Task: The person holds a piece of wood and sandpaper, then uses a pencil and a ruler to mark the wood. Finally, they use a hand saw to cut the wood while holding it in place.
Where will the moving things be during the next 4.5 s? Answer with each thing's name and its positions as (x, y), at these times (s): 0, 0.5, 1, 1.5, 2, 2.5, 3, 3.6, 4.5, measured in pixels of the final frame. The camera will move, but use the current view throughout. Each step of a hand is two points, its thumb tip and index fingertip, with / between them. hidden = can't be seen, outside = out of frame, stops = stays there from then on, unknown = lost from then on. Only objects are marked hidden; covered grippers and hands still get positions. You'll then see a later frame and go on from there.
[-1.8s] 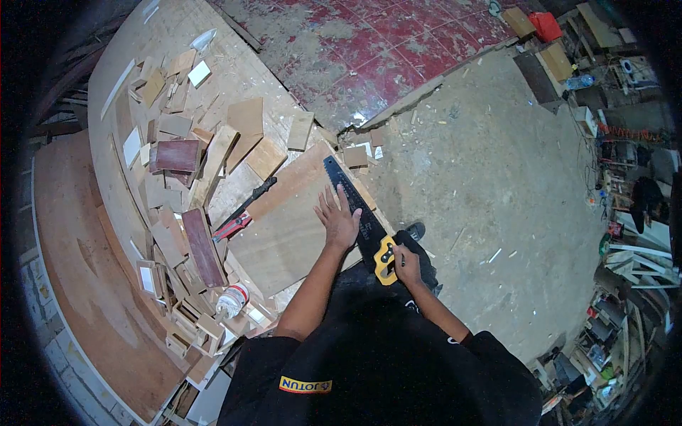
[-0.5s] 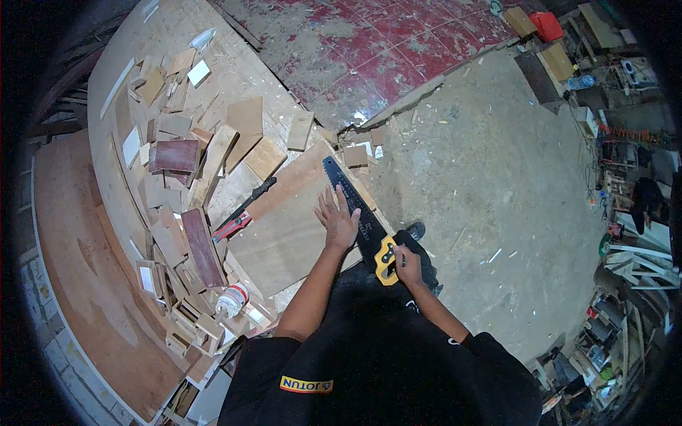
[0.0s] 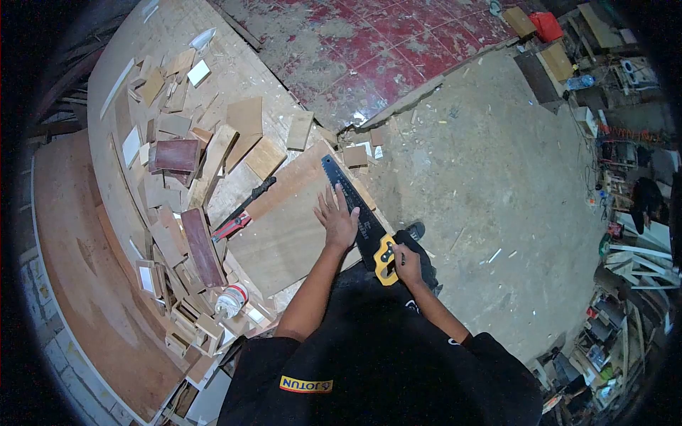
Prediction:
dark pencil: (403, 259) (404, 260) (404, 259) (403, 258) (403, 258) (405, 219) (373, 190) (375, 189) (389, 213)
right hand: (395, 249)/(394, 246) (396, 249)/(394, 247) (396, 247)/(395, 247) (395, 247)/(395, 247) (395, 248)/(393, 248) (396, 213)/(396, 208) (363, 189)/(365, 184) (365, 190)/(368, 188) (380, 211)/(385, 210)

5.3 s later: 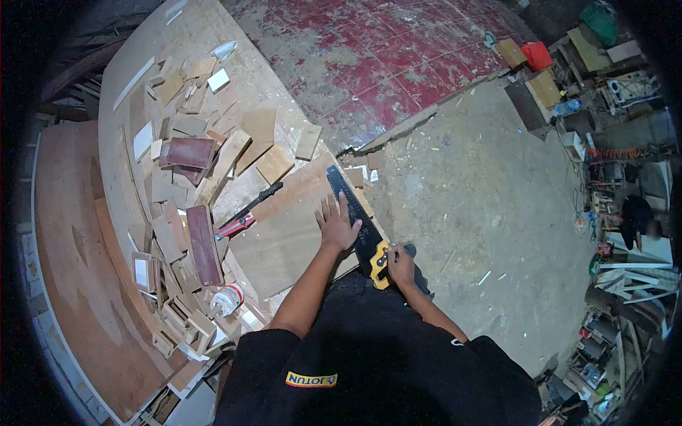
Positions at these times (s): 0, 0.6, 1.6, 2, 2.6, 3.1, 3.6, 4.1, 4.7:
hand saw with yellow handle: (364, 230) (435, 205) (442, 171) (422, 165) (332, 151) (274, 153) (274, 147) stops
dark pencil: (396, 257) hidden hidden hidden hidden hidden (324, 186) (365, 186) (426, 184)
small light wood piece: (363, 203) (353, 205) (362, 212) (352, 219) (332, 248) (318, 250) (319, 246) (324, 246) (406, 189)
left hand: (359, 223)/(339, 194) (352, 228)/(335, 196) (351, 230)/(344, 201) (351, 244)/(332, 212) (341, 265)/(313, 242) (324, 268)/(302, 244) (323, 266)/(303, 240) (329, 266)/(310, 238) (360, 246)/(361, 215)
right hand: (391, 248)/(392, 249) (446, 229)/(436, 235) (467, 191)/(462, 197) (451, 180)/(448, 187) (355, 161)/(359, 170) (287, 169)/(295, 165) (330, 179)/(329, 171) (356, 185)/(364, 185) (416, 182)/(416, 183)

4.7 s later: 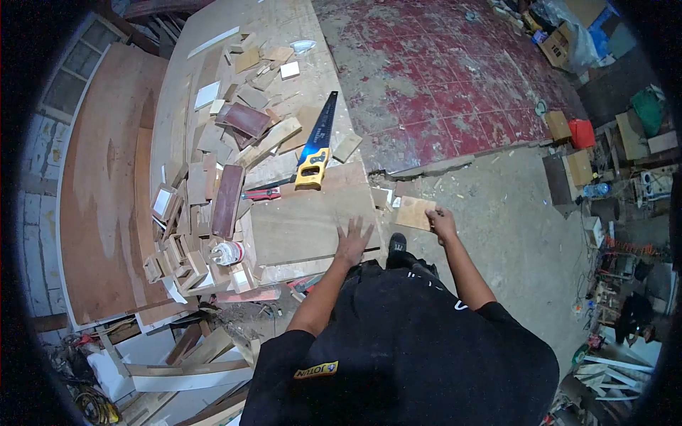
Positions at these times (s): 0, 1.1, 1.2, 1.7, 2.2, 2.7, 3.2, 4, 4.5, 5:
dark pencil: (435, 214) (384, 214) (380, 211) (382, 204) (384, 209) (384, 204) (385, 202) (345, 190) (263, 210) (263, 210)
small light wood piece: (416, 213) (366, 220) (367, 218) (374, 211) (376, 213) (378, 208) (379, 206) hidden hidden hidden
rectangular plywood board: (313, 225) (300, 215) (304, 214) (311, 228) stops
left hand: (360, 249)/(371, 222) (337, 232)/(347, 207) (342, 239)/(351, 215) (356, 254)/(361, 233) (363, 249)/(366, 226) (364, 242)/(372, 220) (368, 232)/(366, 207) (365, 205)/(357, 186) (363, 199)/(354, 183) (361, 196)/(352, 179)
right hand: (426, 210)/(427, 211) (378, 217)/(379, 213) (376, 215)/(378, 210) (374, 208)/(377, 207) (374, 213)/(378, 209) (377, 207)/(380, 205) (378, 204)/(380, 202) (349, 189)/(344, 178) (303, 193)/(300, 181) (317, 173)/(324, 166)

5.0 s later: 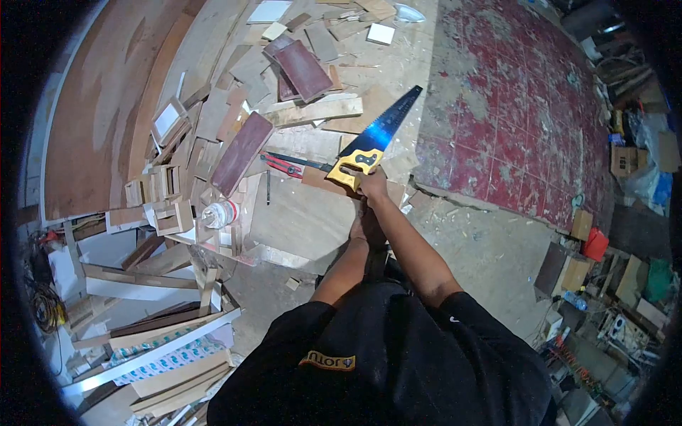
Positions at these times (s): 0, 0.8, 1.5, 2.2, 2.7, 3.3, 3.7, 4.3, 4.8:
hand saw with yellow handle: (373, 143) (471, 268) (433, 301) (398, 265) (394, 273) (396, 277) (397, 268) (396, 274) (404, 269)
right hand: (354, 173)/(364, 167) (455, 281)/(470, 279) (414, 311)/(409, 313) (374, 298)/(378, 301) (366, 310)/(370, 313) (369, 314)/(371, 319) (368, 307)/(371, 311) (367, 315)/(374, 319) (375, 308)/(383, 307)

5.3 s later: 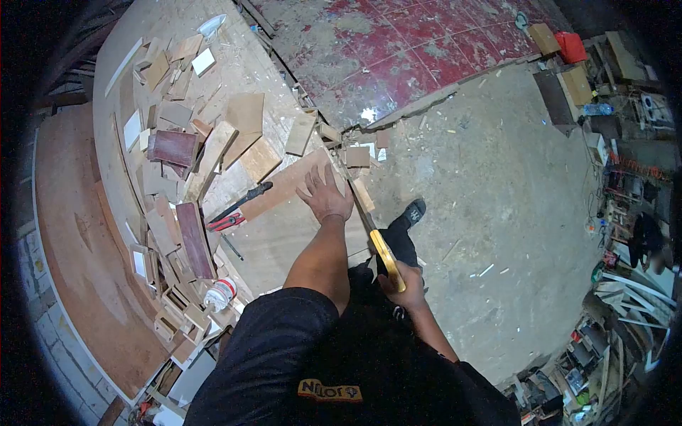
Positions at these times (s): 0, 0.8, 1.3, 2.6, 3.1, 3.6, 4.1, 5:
hand saw with yellow handle: (371, 229) (377, 240) (373, 229) (352, 198) (366, 223) (373, 235) (370, 225) (351, 193)
right hand: (380, 279)/(390, 274) (384, 290)/(393, 282) (378, 277)/(387, 276) (357, 249)/(366, 248) (371, 261)/(379, 267) (376, 272)/(385, 278) (374, 262)/(382, 267) (358, 226)/(366, 234)

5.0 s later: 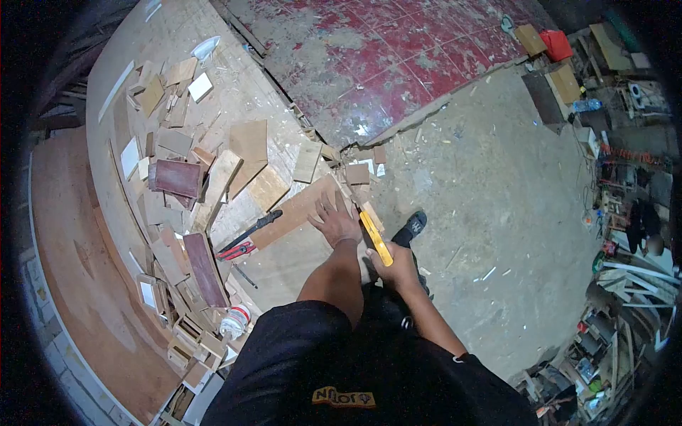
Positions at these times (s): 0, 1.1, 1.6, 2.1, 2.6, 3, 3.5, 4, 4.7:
hand saw with yellow handle: (364, 219) (362, 213) (365, 215) (367, 221) (375, 233) (388, 255) (383, 249) stops
right hand: (373, 251)/(381, 257) (371, 250)/(379, 254) (374, 252)/(381, 256) (378, 266)/(386, 269) (384, 275)/(392, 277) (395, 299)/(402, 300) (393, 290)/(399, 293) (395, 289)/(401, 293) (391, 285)/(397, 287)

